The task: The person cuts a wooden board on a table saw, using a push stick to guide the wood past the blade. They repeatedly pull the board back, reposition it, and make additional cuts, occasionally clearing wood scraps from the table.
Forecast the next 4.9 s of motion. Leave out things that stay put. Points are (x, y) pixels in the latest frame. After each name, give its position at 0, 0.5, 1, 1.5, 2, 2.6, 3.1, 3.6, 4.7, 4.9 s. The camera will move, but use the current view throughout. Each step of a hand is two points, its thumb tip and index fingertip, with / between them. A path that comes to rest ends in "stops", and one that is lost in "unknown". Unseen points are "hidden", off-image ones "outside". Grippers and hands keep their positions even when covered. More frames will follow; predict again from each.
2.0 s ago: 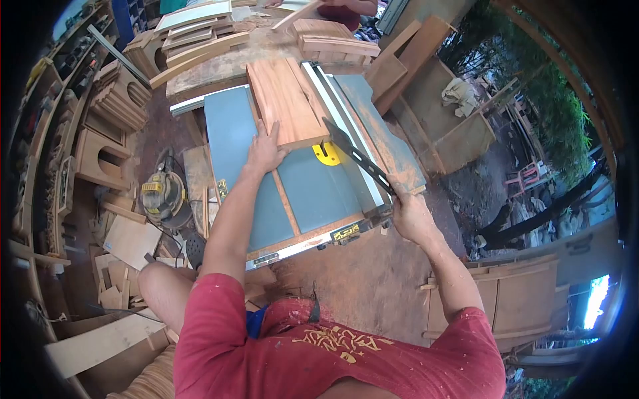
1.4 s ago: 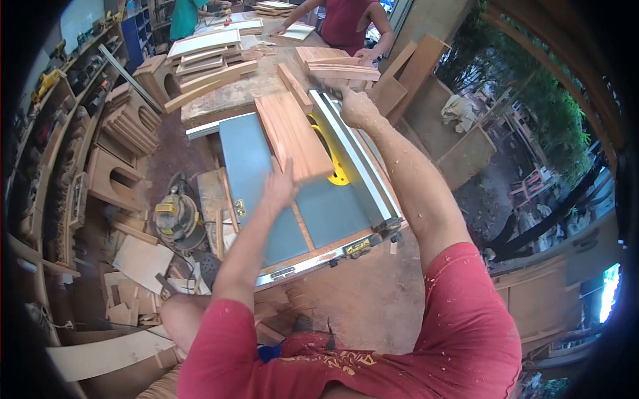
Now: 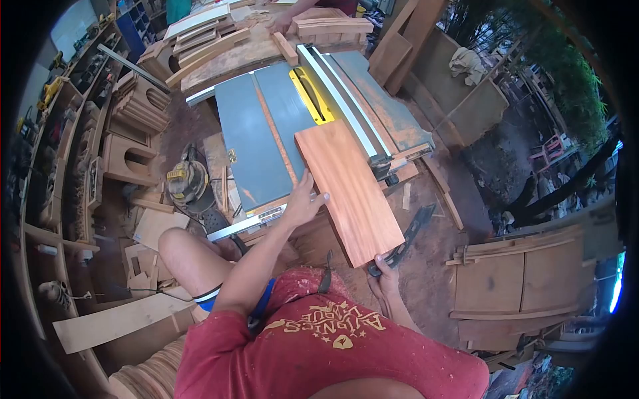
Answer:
reddish wooden board: (349, 192) (336, 163) (327, 146) (319, 130) (314, 115) (297, 96) (286, 82) (279, 75) (320, 192) (345, 204)
black push stick: (404, 239) (402, 214) (393, 200) (393, 172) (405, 169) (370, 150) (354, 127) (343, 111) (402, 215) (424, 236)
narrow wooden strip: hidden hidden hidden hidden hidden hidden hidden (299, 67) (282, 47) (282, 47)
left hand: (327, 195)/(315, 168) (314, 166)/(302, 143) (329, 194)/(303, 162) (329, 192)/(300, 157) (319, 173)/(293, 141) (308, 150)/(284, 121) (299, 131)/(288, 110) (293, 117)/(282, 98) (334, 221)/(298, 203) (343, 229)/(313, 202)
right hand: (377, 255)/(382, 258) (361, 227)/(365, 231) (351, 207)/(355, 211) (356, 191)/(358, 192) (434, 232)/(439, 207) (410, 197)/(405, 174) (393, 167)/(387, 145) (381, 144)/(375, 124) (363, 243)/(368, 249) (378, 259)/(384, 265)

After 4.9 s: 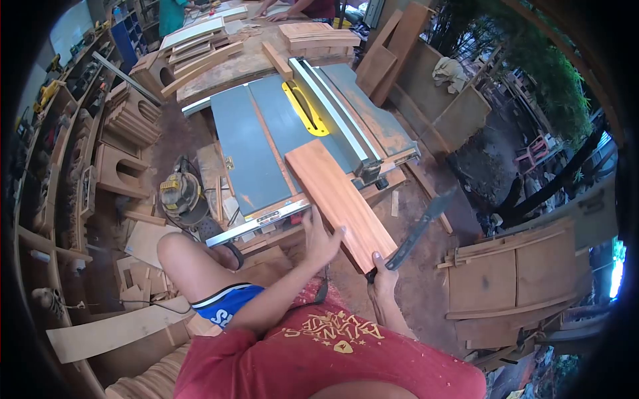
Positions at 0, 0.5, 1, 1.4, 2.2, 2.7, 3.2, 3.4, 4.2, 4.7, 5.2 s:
reddish wooden board: (340, 204) (347, 188) (335, 165) (328, 152) (317, 129) (308, 114) (297, 104) (294, 99) (285, 88) (279, 83) (280, 98)
black push stick: (416, 231) (404, 224) (398, 199) (387, 195) (408, 181) (370, 175) (360, 150) (354, 142) (340, 123) (332, 114) (296, 49)
narrow wooden strip: hidden hidden hidden hidden hidden hidden hidden hidden hidden (289, 75) (277, 53)
left hand: (339, 228)/(310, 204) (329, 193)/(316, 169) (318, 167)/(304, 146) (322, 166)/(304, 151) (326, 183)/(304, 151) (317, 168)/(296, 137) (308, 157)/(290, 127) (305, 150)/(288, 121) (295, 132)/(288, 113) (291, 120)/(282, 106) (289, 135)/(282, 128)
right hand: (374, 256)/(381, 262) (375, 246)/(381, 250) (361, 222)/(365, 227) (352, 205)/(355, 213) (378, 221)/(385, 215) (409, 228)/(403, 201) (402, 189)/(393, 166) (395, 181)/(386, 158) (377, 151)/(369, 135) (364, 139)/(359, 124) (317, 58)/(313, 53)

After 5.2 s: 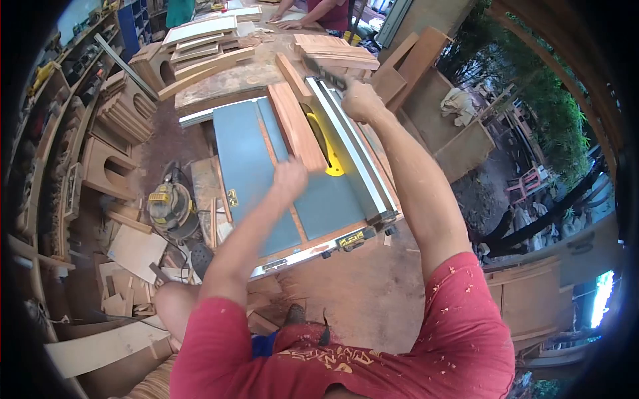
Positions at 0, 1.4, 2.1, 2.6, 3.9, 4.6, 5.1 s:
reddish wooden board: (297, 128) (363, 226) (352, 197) (345, 182) (326, 139) (314, 123) (305, 116)
black push stick: (327, 77) (419, 260) (408, 231) (403, 204) (384, 209) (370, 182) (363, 169)
left hand: (302, 173)/(294, 163) (357, 232)/(336, 205) (344, 202)/(323, 182) (353, 226)/(333, 198) (334, 195)/(316, 158) (320, 171)/(316, 152) (315, 157)/(311, 146)
right hand: (351, 94)/(346, 84) (385, 287)/(388, 289) (373, 258)/(376, 263) (364, 239)/(370, 244) (419, 259)/(414, 234) (407, 225)/(400, 203) (398, 205)/(390, 184)

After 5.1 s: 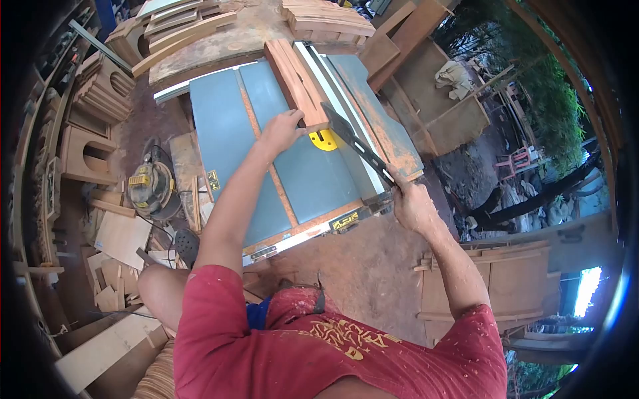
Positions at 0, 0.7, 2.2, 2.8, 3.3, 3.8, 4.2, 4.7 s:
reddish wooden board: (295, 85) (272, 64) (351, 243) (364, 206) (355, 185) (346, 163) (339, 149) (345, 147)
black push stick: (361, 148) (316, 58) (404, 276) (407, 236) (405, 220) (405, 196) (403, 190) (401, 230)
narrow wooden strip: (307, 80) (277, 38) (294, 48) (294, 48) (294, 48) (294, 48) hidden hidden
left hand: (305, 130)/(300, 118) (282, 101)/(273, 96) (374, 262)/(344, 240) (355, 196)/(336, 174) (346, 175)/(327, 157) (342, 159)/(324, 149) (359, 196)/(334, 172) (355, 186)/(330, 164)
right hand: (400, 190)/(392, 165) (345, 70)/(333, 55) (381, 298)/(389, 292) (387, 268)/(393, 265) (377, 249)/(389, 249) (368, 227)/(384, 226) (362, 209)/(389, 207) (424, 287)/(430, 265)

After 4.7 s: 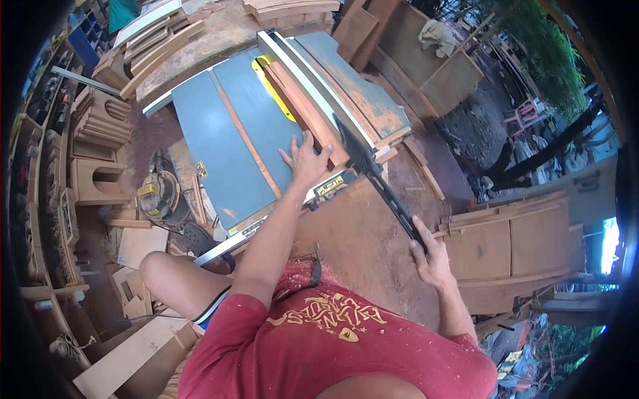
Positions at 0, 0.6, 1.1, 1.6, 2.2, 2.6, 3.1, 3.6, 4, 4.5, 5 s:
reddish wooden board: (308, 112) (294, 104) (289, 98) (277, 87) (262, 79) (256, 72) (249, 64) (215, 39) (214, 39) (201, 47) (191, 50)
black push stick: (379, 183) (368, 178) (361, 164) (349, 149) (332, 129) (324, 116) (312, 100) (243, 24) (221, 36) (190, 55) hidden
thin wooden offcut: hidden hidden hidden hidden hidden hidden (245, 71) (247, 73) (247, 73) (211, 86) (165, 127)
left hand: (331, 149)/(305, 133) (332, 153)/(299, 125) (324, 161)/(299, 123) (312, 139)/(294, 116) (337, 208)/(339, 196) (288, 213)/(298, 212) (266, 219)/(276, 210) (265, 223)/(275, 222) (256, 233)/(252, 236) (247, 237)/(243, 238) (258, 234)/(256, 233)
right hand: (416, 243)/(418, 216) (417, 234)/(408, 201) (411, 218)/(401, 184) (399, 200)/(389, 167) (387, 174)/(373, 146) (373, 152)/(361, 128) (356, 125)/(342, 105) (263, 24)/(264, 21) (239, 37)/(237, 30) (211, 44)/(208, 41) (212, 45)/(200, 42)

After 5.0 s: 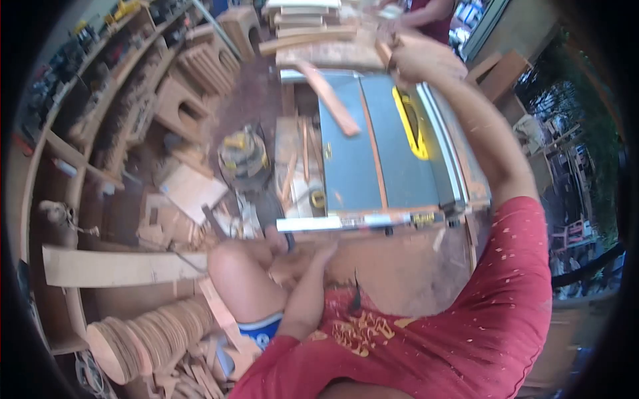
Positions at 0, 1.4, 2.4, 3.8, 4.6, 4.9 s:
black push stick: hidden (408, 256) (501, 265) (466, 312) (452, 297) (453, 297)
wide wooden board with a dark knot: hidden (327, 274) (515, 205) (415, 262) (416, 237) (417, 236)
left hand: (338, 232)/(333, 230) (320, 276)/(317, 276) (497, 233)/(500, 196) (397, 256)/(387, 246) (340, 217)/(356, 217) (344, 215)/(363, 216)
right hand: (404, 63)/(394, 53) (417, 303)/(418, 301) (454, 298)/(456, 300) (430, 328)/(426, 321) (428, 295)/(432, 289) (427, 295)/(429, 289)

